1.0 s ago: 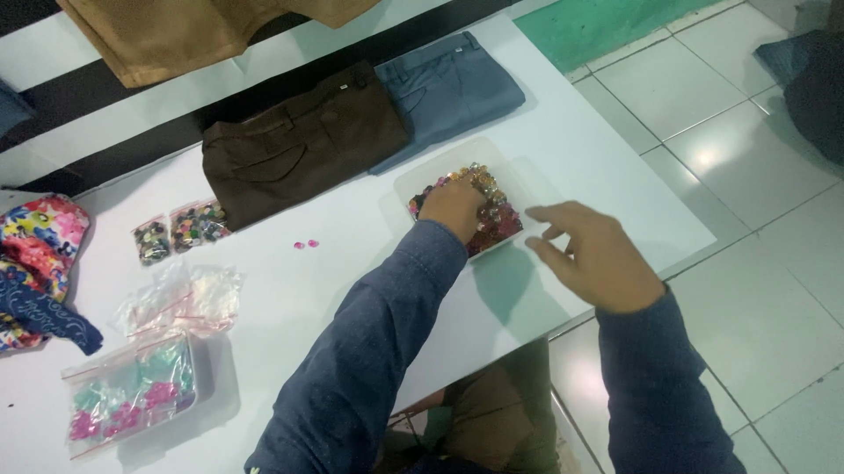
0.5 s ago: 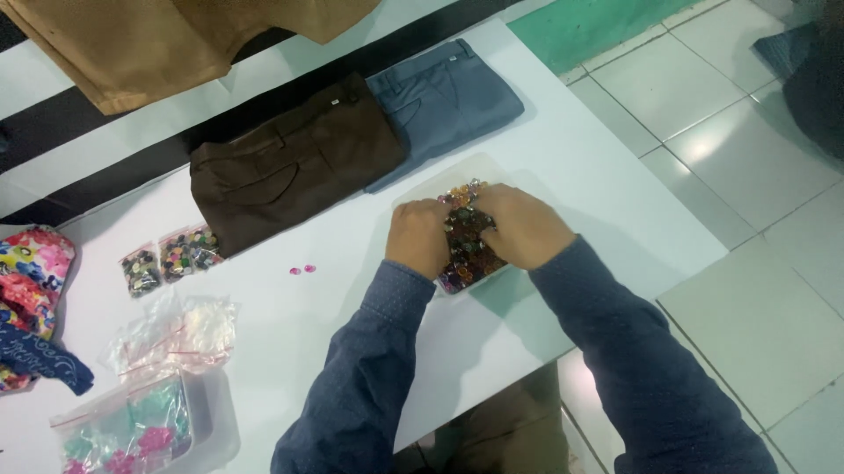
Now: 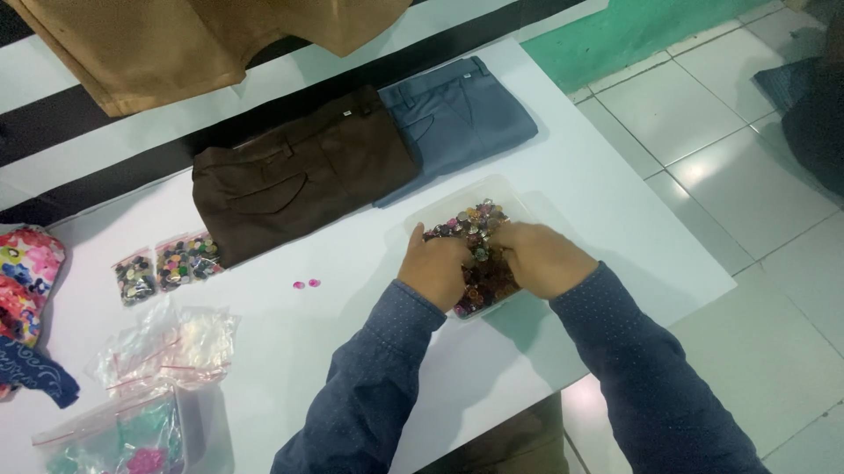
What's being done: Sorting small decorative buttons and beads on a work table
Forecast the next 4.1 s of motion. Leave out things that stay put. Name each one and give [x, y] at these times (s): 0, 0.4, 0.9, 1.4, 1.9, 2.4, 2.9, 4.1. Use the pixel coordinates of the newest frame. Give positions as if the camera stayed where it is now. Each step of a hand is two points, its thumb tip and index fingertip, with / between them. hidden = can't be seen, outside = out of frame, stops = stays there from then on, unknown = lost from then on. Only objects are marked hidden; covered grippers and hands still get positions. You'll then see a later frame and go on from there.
left hand: [450, 269]/[467, 262] [425, 237]/[447, 224] [426, 241]/[444, 227] [428, 242]/[444, 230] [451, 238]/[462, 216] [453, 239]/[456, 229] [444, 235]/[450, 228] [458, 233]/[468, 221]
right hand: [504, 253]/[488, 245] [471, 232]/[459, 223] [481, 244]/[469, 237] [477, 236]/[473, 233] [469, 232]/[461, 224] [493, 239]/[480, 227] [482, 233]/[467, 220] [474, 229]/[464, 214]

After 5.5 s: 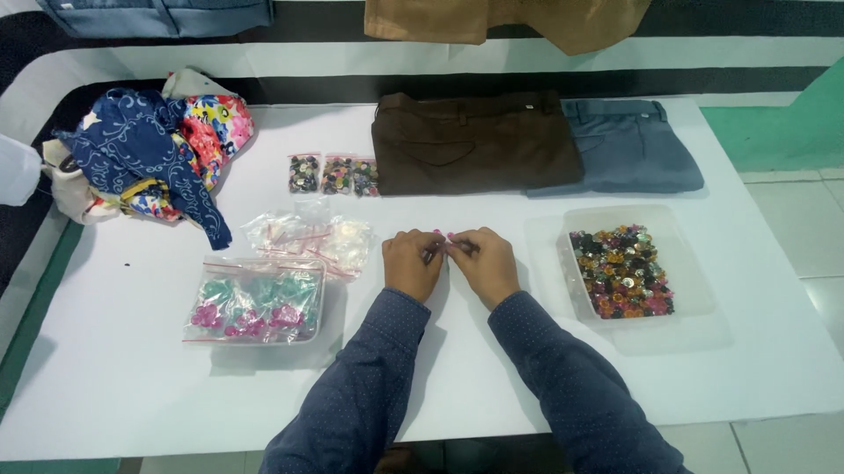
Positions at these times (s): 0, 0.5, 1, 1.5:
left hand: [436, 251]/[443, 243] [421, 238]/[426, 226] [431, 238]/[433, 232] [442, 234]/[435, 230]

